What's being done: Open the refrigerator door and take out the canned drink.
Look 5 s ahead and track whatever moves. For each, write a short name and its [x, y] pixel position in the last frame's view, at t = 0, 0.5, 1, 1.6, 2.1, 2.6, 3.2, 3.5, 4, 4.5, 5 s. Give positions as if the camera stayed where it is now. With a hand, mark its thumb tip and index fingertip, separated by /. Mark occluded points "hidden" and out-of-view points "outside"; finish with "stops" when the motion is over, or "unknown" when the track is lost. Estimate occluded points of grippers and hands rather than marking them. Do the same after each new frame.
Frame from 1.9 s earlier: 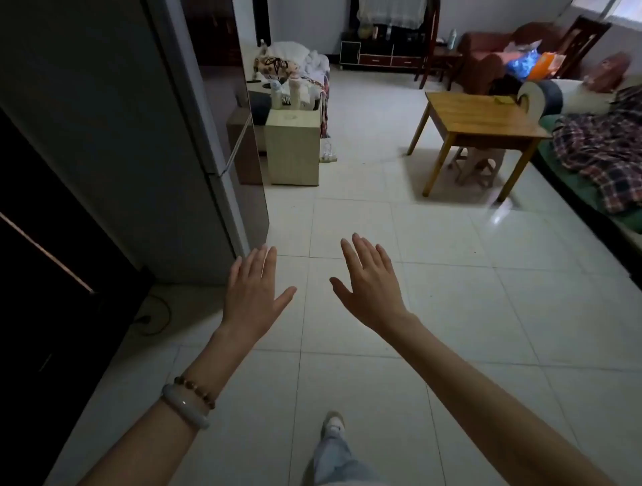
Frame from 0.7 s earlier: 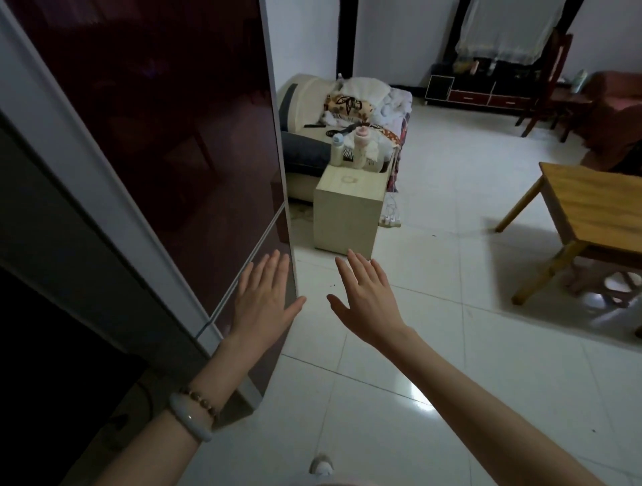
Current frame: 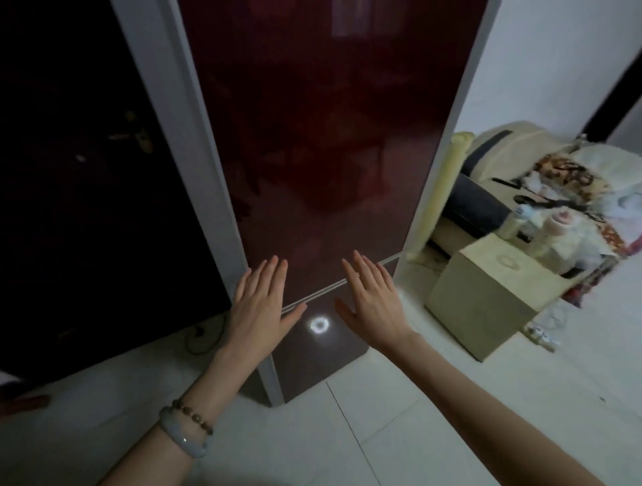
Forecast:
dark red upper refrigerator door: [326, 135] [326, 135] [326, 135] [400, 134] [499, 212] [613, 220] outside [637, 140] [620, 114] [598, 103] [597, 99]
left hand: [303, 303]/[279, 265] [240, 248]/[185, 207] [240, 216]/[194, 188] [304, 302]/[260, 258] [538, 410]/[500, 337] [583, 369]/[570, 300] outside outside outside outside outside
right hand: [337, 307]/[347, 263] [277, 241]/[267, 196] [276, 237]/[271, 187] [330, 300]/[331, 237] [472, 397]/[511, 303] outside outside outside outside outside outside

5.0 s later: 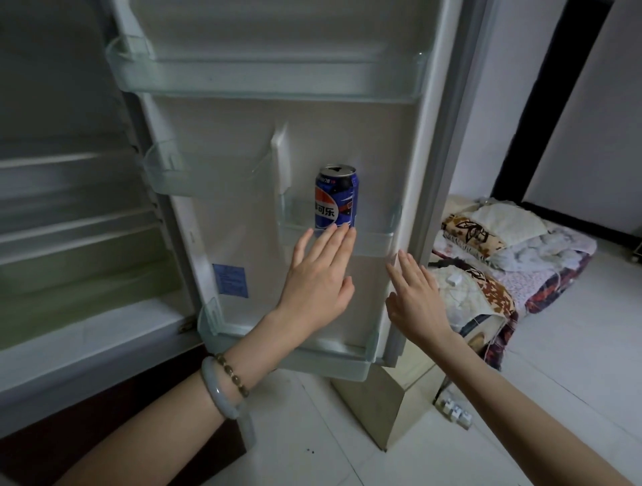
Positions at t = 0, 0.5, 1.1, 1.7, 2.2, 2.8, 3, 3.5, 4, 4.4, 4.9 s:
dark red upper refrigerator door: [296, 180] [296, 180] [296, 180] [296, 180] [296, 180] [298, 184] [300, 181] [303, 192] [312, 204] [310, 239] [188, 312]
blue Pepsi can: [336, 198] [336, 198] [332, 194] [324, 215] [305, 326] [325, 321] [330, 318] [352, 323] [319, 358] [290, 436] outside
left hand: [350, 274]/[349, 229] [345, 199]/[299, 163] [356, 204]/[324, 184] [350, 238]/[315, 199] [334, 368]/[295, 309] [373, 353]/[324, 308] [376, 343]/[333, 310] [416, 343]/[359, 311] [376, 379]/[327, 343] [373, 474]/[296, 433] outside
right hand: [398, 297]/[391, 263] [370, 204]/[362, 164] [370, 209]/[347, 175] [372, 248]/[344, 182] [361, 382]/[337, 291] [450, 292]/[459, 236] [442, 275]/[450, 225] [424, 259]/[448, 212] [434, 289]/[456, 225] [435, 362]/[428, 303] [294, 483]/[246, 457]

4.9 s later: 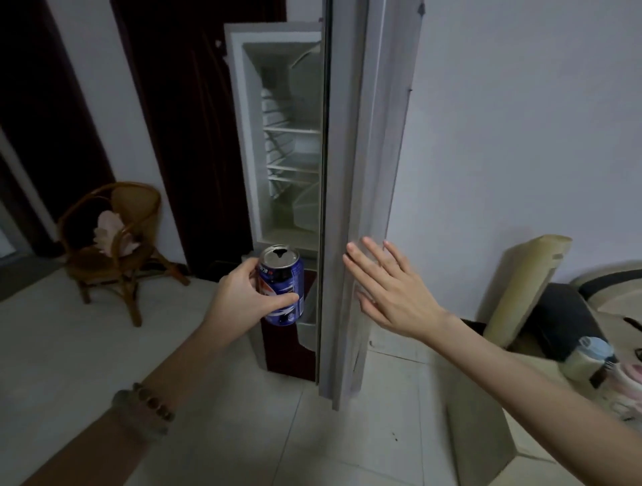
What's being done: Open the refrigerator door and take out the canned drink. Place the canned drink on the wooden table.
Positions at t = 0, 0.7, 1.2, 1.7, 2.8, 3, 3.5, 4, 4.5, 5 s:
dark red upper refrigerator door: [356, 195] [291, 160] [266, 146] [255, 135] [263, 117] [261, 128] [261, 128] [261, 128] [261, 128] hidden
blue Pepsi can: [281, 286] [169, 235] [155, 212] [166, 180] [188, 159] [192, 160] [204, 170] [222, 203] [193, 295] outside
left hand: [295, 300]/[277, 269] [178, 246]/[166, 223] [163, 221]/[154, 203] [172, 188]/[166, 172] [189, 165]/[192, 155] [191, 166]/[195, 156] [201, 177]/[210, 164] [212, 214]/[231, 195] [169, 307]/[211, 287] outside
right hand: [359, 289]/[347, 250] [236, 236]/[225, 213] [212, 208]/[203, 190] [215, 188]/[204, 173] [228, 162]/[226, 153] [216, 178]/[219, 169] [207, 190]/[209, 184] [211, 231]/[218, 218] [158, 344]/[185, 326] outside

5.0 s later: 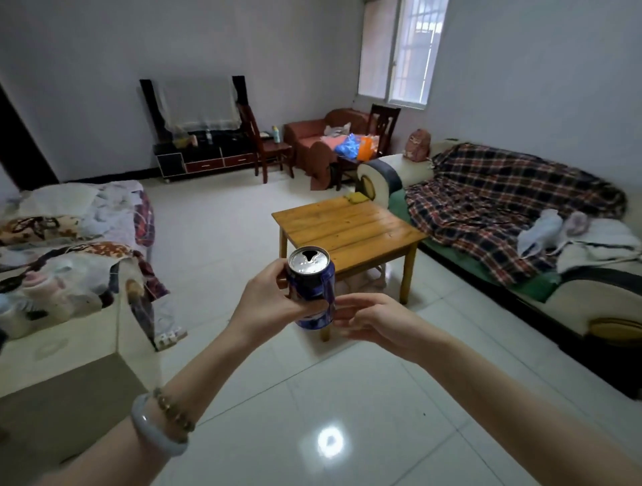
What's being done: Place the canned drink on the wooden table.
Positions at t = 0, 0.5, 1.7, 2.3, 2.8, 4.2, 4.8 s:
blue Pepsi can: [311, 288] [370, 212] [394, 153] [369, 153] [355, 182] [351, 212] [351, 212]
left hand: [324, 307]/[309, 270] [380, 223]/[371, 196] [402, 156]/[391, 144] [377, 156]/[367, 147] [363, 180]/[352, 174] [356, 213]/[341, 209] [347, 192]/[330, 186]
right hand: [351, 327]/[328, 304] [394, 245]/[380, 229] [407, 169]/[397, 164] [378, 165]/[371, 163] [367, 184]/[357, 183] [362, 208]/[356, 207] [353, 183]/[340, 176]

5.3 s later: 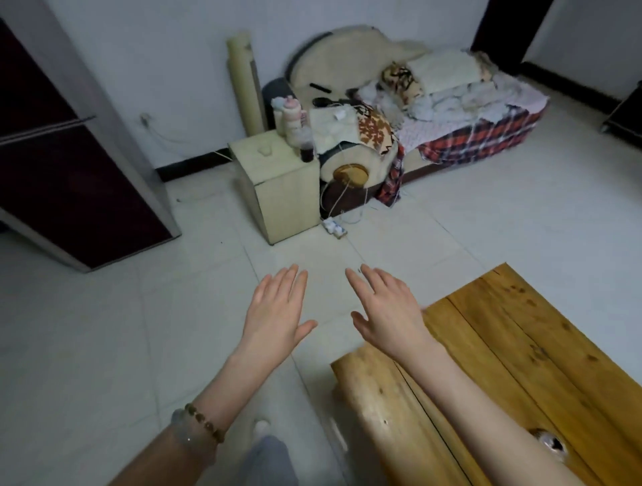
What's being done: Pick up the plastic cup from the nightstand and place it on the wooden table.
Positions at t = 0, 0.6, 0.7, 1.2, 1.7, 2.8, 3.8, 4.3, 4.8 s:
clear plastic cup: [265, 149] [265, 149] [265, 149] [265, 149] [265, 149] [265, 149] [265, 149] [265, 140] [252, 88]
left hand: [309, 335]/[297, 281] [168, 245]/[152, 201] [163, 230]/[146, 188] [156, 161]/[144, 126] [153, 123]/[144, 95] [203, 90]/[212, 73] [256, 141]/[269, 133] [258, 133]/[269, 127] [240, 83]/[254, 74]
right hand: [359, 332]/[356, 280] [196, 238]/[191, 196] [189, 225]/[184, 184] [179, 153]/[177, 121] [175, 121]/[175, 94] [216, 98]/[228, 83] [260, 143]/[275, 142] [258, 136]/[273, 135] [241, 82]/[258, 80]

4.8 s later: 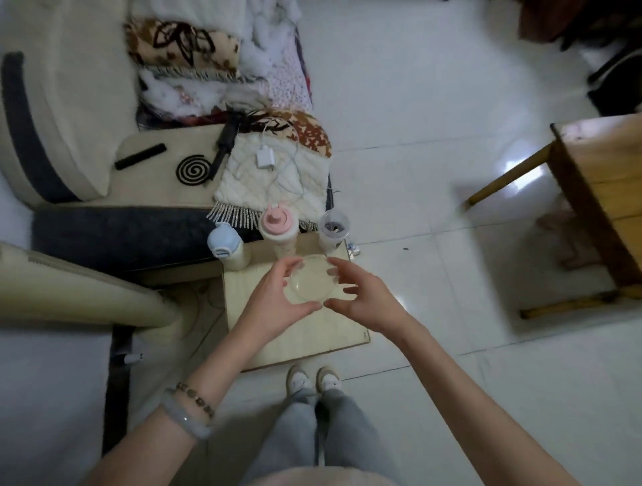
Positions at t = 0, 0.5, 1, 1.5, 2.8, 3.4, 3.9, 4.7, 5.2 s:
clear plastic cup: [312, 280] [473, 282] outside outside outside outside outside outside outside
left hand: [322, 304]/[305, 261] [493, 323]/[485, 261] outside outside outside outside outside outside outside
right hand: [325, 301]/[326, 258] [488, 332]/[493, 280] outside outside outside outside outside outside outside

